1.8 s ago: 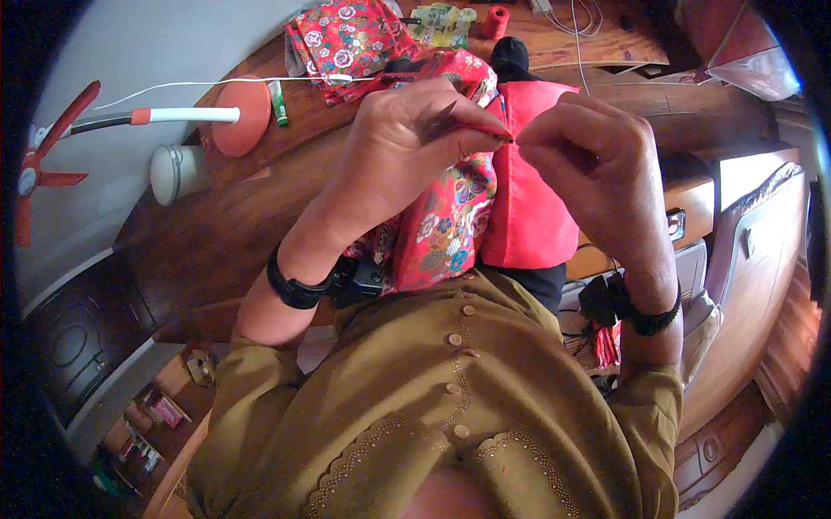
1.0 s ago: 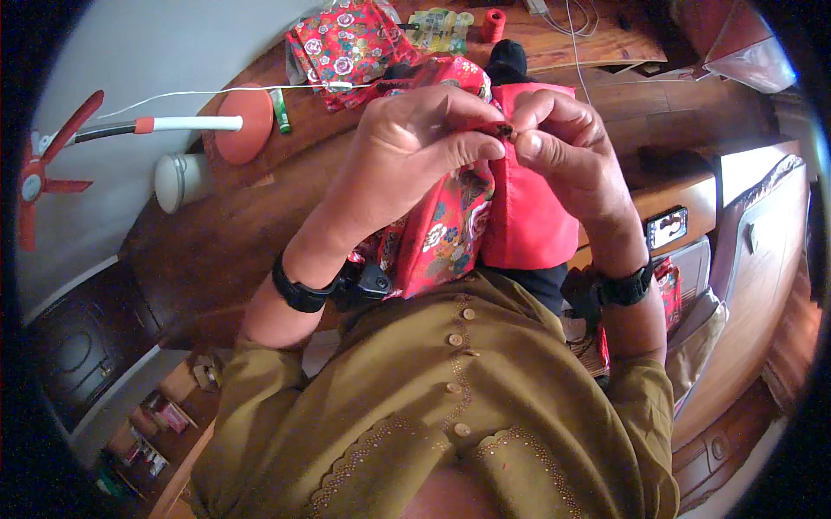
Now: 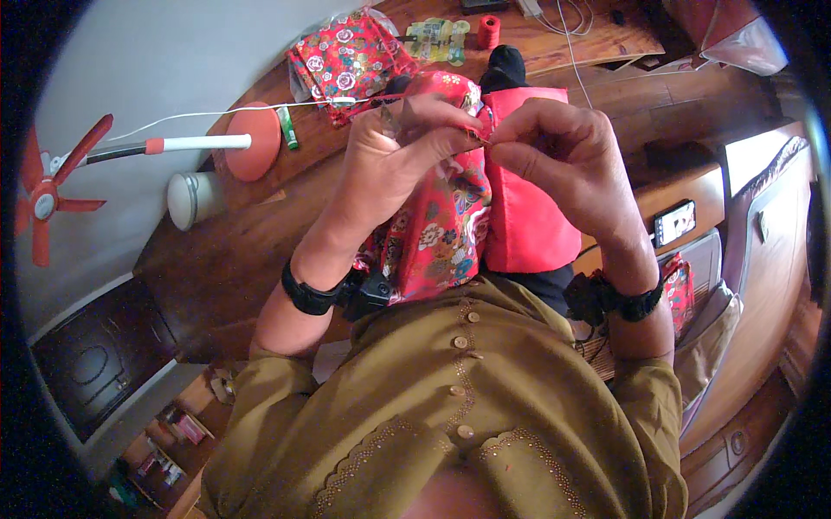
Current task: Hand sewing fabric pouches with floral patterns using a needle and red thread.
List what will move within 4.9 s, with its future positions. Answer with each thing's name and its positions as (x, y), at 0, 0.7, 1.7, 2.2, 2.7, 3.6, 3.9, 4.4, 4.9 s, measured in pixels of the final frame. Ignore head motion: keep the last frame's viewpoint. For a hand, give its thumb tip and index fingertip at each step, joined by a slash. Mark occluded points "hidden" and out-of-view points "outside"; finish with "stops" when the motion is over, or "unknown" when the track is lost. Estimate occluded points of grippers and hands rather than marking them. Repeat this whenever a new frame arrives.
needle with red thread: (484, 141) (503, 133) (507, 153) (506, 154) (506, 153) (505, 140) (499, 130) (495, 139) (495, 137)
metal thread snips: (388, 122) (396, 124) (418, 144) (422, 146) (416, 145) (404, 143) (401, 133) stops
left hand: (469, 135)/(475, 129) (478, 142)/(481, 134) (474, 154)/(481, 144) (476, 155)/(486, 143) unknown
right hand: (501, 154)/(499, 149) (516, 145)/(512, 146) (524, 159)/(524, 157) (526, 163)/(526, 157) (527, 161)/(530, 156) (526, 145)/(513, 151) (523, 137)/(514, 141) (502, 152)/(501, 152) (500, 150)/(500, 154)

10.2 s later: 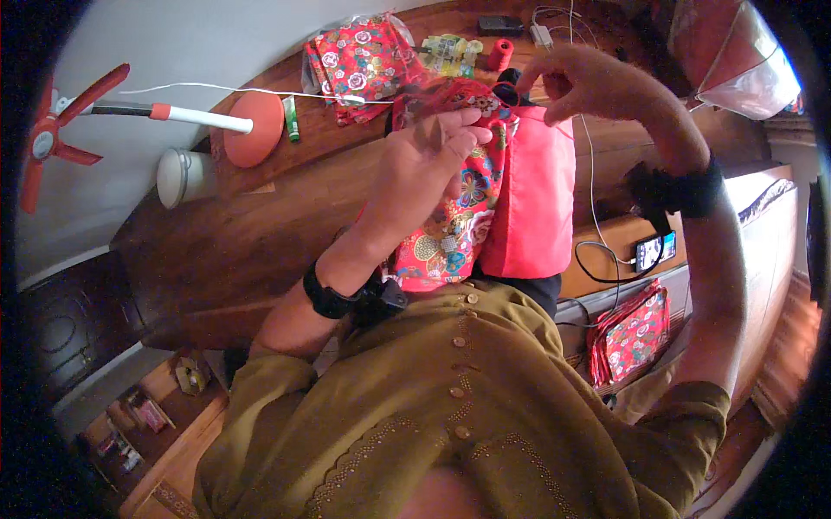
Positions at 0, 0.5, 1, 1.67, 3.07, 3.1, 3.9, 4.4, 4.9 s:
red floral fabric pouch: (457, 197) (459, 202) (457, 207) (461, 199) (442, 213) (441, 214) (448, 219) (431, 217) (439, 218)
needle with red thread: (522, 104) (532, 97) (560, 74) (577, 63) (603, 151) (601, 150) (598, 212) (568, 265) (580, 261)
metal thread snips: (435, 136) (442, 133) (452, 133) (427, 127) (412, 131) (411, 132) (391, 170) (365, 165) (363, 168)
left hand: (473, 136)/(476, 123) (483, 135)/(487, 116) (493, 140)/(501, 120) (474, 124)/(483, 116) (458, 163)/(440, 168) (459, 165)/(440, 170) (437, 185)/(432, 204) (409, 180)/(412, 177) (414, 154)/(397, 150)
right hand: (548, 117)/(532, 97) (539, 92)/(547, 93) (537, 2)/(543, 25) outside (675, 146)/(683, 154) (671, 147)/(680, 155) (686, 239)/(697, 236) (604, 362)/(629, 326) (622, 345)/(641, 312)

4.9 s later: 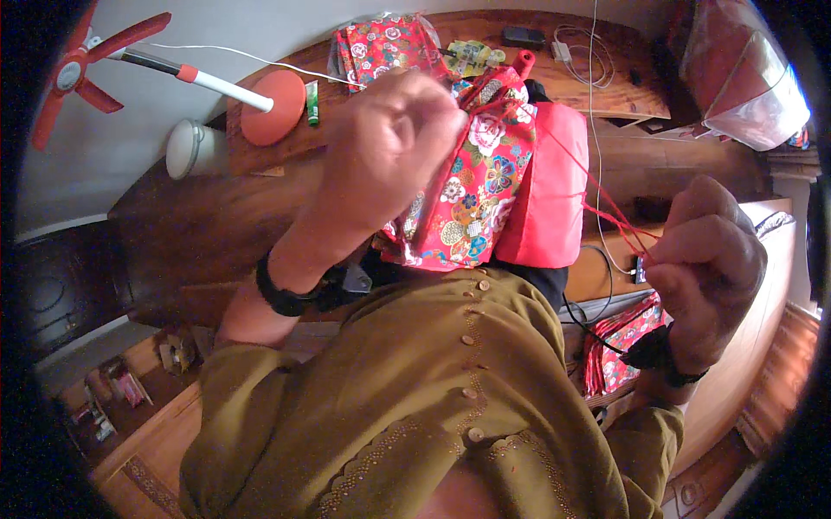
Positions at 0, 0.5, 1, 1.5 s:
red floral fabric pouch: (470, 184) (477, 187) (464, 183) (448, 179)
needle with red thread: (604, 214) (601, 219) (503, 251) (472, 132)
metal thread snips: (404, 130) (461, 118) (401, 138) (380, 135)
left hand: (453, 122)/(436, 118) (489, 129)/(481, 132) (442, 139)/(443, 162) (427, 141)/(423, 151)
right hand: (648, 282)/(660, 257) (634, 307)/(650, 273) (510, 329)/(521, 308) (579, 178)/(576, 170)

